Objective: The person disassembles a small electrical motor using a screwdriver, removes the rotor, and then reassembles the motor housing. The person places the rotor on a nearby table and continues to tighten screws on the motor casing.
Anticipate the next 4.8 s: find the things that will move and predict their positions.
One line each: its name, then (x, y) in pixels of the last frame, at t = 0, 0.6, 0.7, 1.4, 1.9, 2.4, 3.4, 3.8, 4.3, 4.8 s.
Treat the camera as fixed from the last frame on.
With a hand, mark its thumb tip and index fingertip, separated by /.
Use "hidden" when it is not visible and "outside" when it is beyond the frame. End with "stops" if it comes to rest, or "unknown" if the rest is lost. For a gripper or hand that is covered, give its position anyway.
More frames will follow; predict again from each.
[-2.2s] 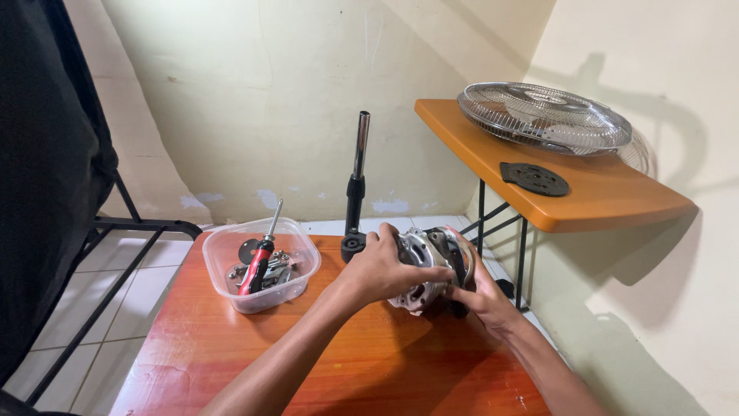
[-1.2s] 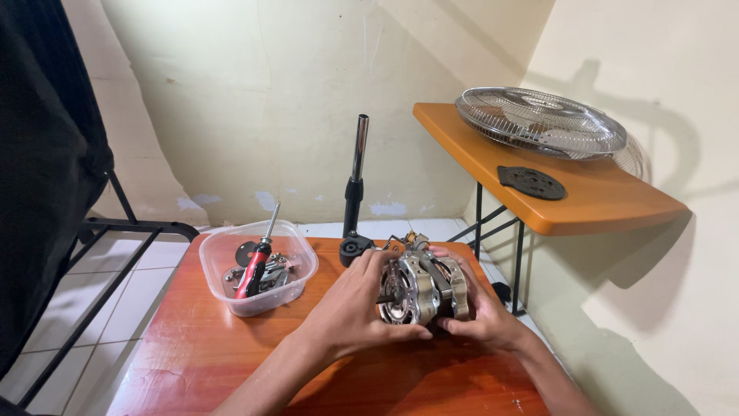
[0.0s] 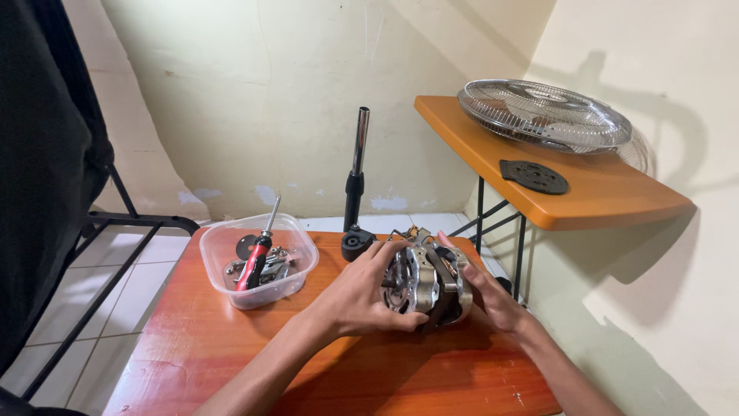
left hand: (420, 323)/(406, 242) (417, 321)/(405, 243) (418, 319)/(402, 242) (411, 319)/(402, 241) (411, 313)/(402, 235) (419, 320)/(406, 234) (425, 289)/(406, 254) (421, 311)/(405, 249) (427, 294)/(408, 251) (424, 299)/(415, 252)
right hand: (469, 268)/(445, 237) (459, 265)/(446, 229) (458, 268)/(444, 226) (454, 261)/(439, 228) (442, 294)/(437, 233) (436, 309)/(436, 235) (436, 323)/(432, 243) (438, 325)/(434, 246) (448, 326)/(432, 253) (447, 327)/(428, 251)

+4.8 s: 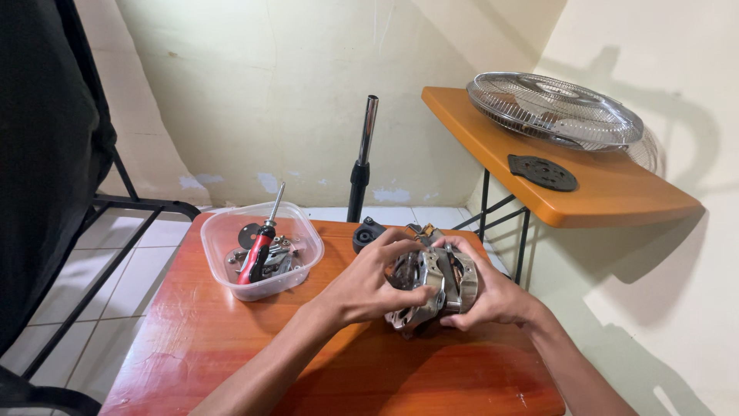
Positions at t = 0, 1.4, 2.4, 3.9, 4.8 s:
left hand: (429, 296)/(420, 248) (426, 316)/(421, 234) (418, 282)/(404, 230) (421, 287)/(404, 229) (431, 313)/(417, 231)
right hand: (449, 324)/(432, 246) (466, 303)/(470, 230) (445, 265)/(446, 229) (472, 248)/(449, 224) (467, 268)/(447, 231)

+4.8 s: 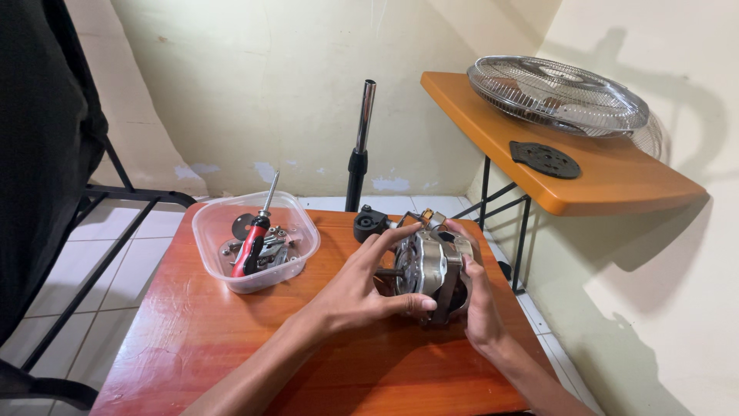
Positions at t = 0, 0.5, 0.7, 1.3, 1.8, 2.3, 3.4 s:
silver electric fan motor: (432, 272) (433, 270) (431, 272) (429, 257) (430, 256) (435, 258) (438, 261)
left hand: (430, 310)/(415, 225) (429, 314)/(417, 224) (426, 313)/(415, 224) (434, 257)/(410, 213) (425, 303)/(433, 211) (431, 301)/(448, 209) (434, 306)/(454, 217)
right hand: (468, 263)/(446, 225) (468, 266)/(453, 228) (470, 275)/(454, 229) (469, 234)/(444, 217) (464, 225)/(447, 217) (473, 221)/(452, 220) (475, 223)/(447, 218)

